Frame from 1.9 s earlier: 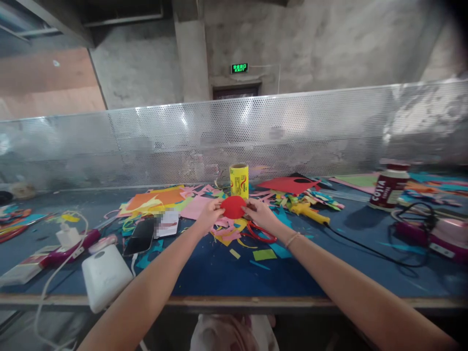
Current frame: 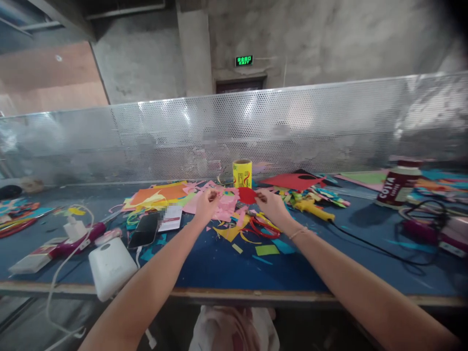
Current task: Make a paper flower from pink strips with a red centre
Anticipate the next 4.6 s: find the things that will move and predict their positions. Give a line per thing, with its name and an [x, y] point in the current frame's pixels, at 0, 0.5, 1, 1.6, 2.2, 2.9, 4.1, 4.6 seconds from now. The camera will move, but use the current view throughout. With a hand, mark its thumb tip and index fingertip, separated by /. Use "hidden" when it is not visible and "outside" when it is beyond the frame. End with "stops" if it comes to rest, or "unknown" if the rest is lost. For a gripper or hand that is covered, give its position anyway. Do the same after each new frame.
red paper circle: [248, 196] [233, 201] [229, 201] [223, 193] [199, 185] [244, 197] [216, 193] [217, 191]
pink paper flower ring: [226, 204] [233, 203] [230, 202] [223, 195] [200, 185] [228, 205] [225, 221] [225, 221]
red-handled scissors: [259, 223] [259, 223] [259, 223] [259, 223] [259, 223] [259, 223] [255, 219] [247, 210]
left hand: [222, 195]/[219, 196] [224, 198]/[221, 197] [222, 197]/[218, 196] [215, 191]/[211, 191] [195, 188]/[192, 191] [222, 205]/[220, 202] [220, 197]/[217, 193] [217, 195]/[216, 191]
right hand: [256, 199]/[252, 197] [244, 207]/[245, 205] [243, 205]/[242, 201] [236, 220]/[233, 220] [237, 235]/[231, 236] [248, 199]/[246, 196] [257, 220]/[258, 212] [247, 210]/[252, 203]

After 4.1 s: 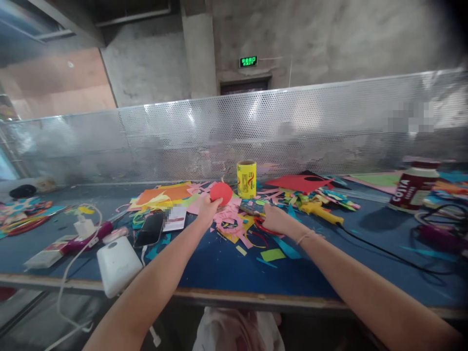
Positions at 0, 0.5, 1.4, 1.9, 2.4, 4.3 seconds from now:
red-handled scissors: [260, 220] [253, 211] [253, 205] [251, 210] stops
left hand: [225, 198]/[222, 194] [222, 196]/[221, 192] [227, 194]/[223, 189] [233, 197]/[230, 190] [233, 198]/[231, 191] [232, 199]/[229, 194]
right hand: [262, 221]/[263, 214] [252, 212]/[257, 205] [248, 206]/[248, 203] [244, 208]/[241, 204] [244, 208]/[241, 203] [244, 207]/[248, 211]

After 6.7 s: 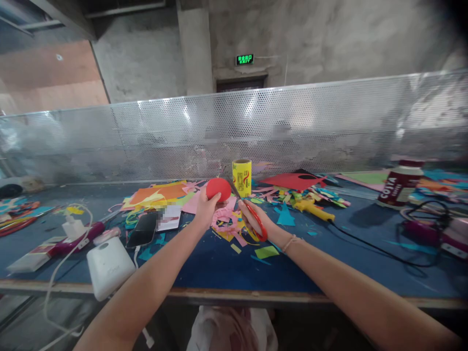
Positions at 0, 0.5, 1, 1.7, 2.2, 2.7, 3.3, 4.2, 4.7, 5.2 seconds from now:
red paper circle: [218, 190] [220, 194] [231, 212] [246, 200] [232, 207] [232, 205] [232, 203] [239, 201] [221, 194] [213, 190]
pink paper flower ring: [224, 222] [224, 222] [224, 222] [229, 219] [232, 209] [232, 207] [232, 205] [233, 218] stops
red-handled scissors: [245, 207] [250, 205] [260, 224] [260, 224] [260, 224] [260, 224] [260, 224] [260, 224] [257, 216] [253, 199]
left hand: [222, 193]/[217, 185] [223, 196]/[217, 189] [228, 205]/[226, 207] [225, 208]/[222, 207] [228, 200]/[225, 201] [225, 198]/[219, 196] [226, 201]/[222, 198] [227, 200]/[229, 200] [224, 197]/[218, 192] [218, 193]/[212, 187]
right hand: [239, 201]/[241, 209] [240, 204]/[245, 204] [244, 205]/[244, 203] [255, 202]/[250, 195] [243, 208]/[240, 202] [239, 209]/[240, 202] [243, 202]/[242, 197] [249, 202]/[242, 191] [258, 220]/[260, 216] [248, 203]/[256, 204]

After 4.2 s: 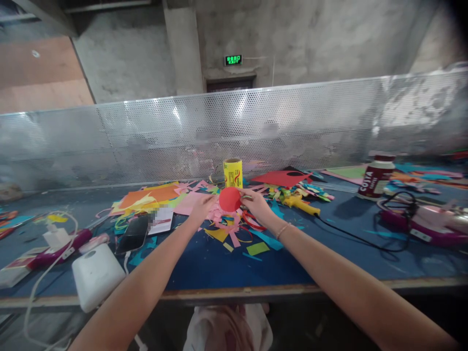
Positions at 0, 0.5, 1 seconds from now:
red paper circle: [230, 200] [213, 194] [204, 190]
red-handled scissors: [251, 220] [248, 214] [243, 197]
left hand: [219, 200]/[220, 199] [215, 197]/[209, 192] [210, 193]/[204, 187]
right hand: [240, 200]/[233, 190] [250, 217]/[251, 214] [240, 201]/[247, 202]

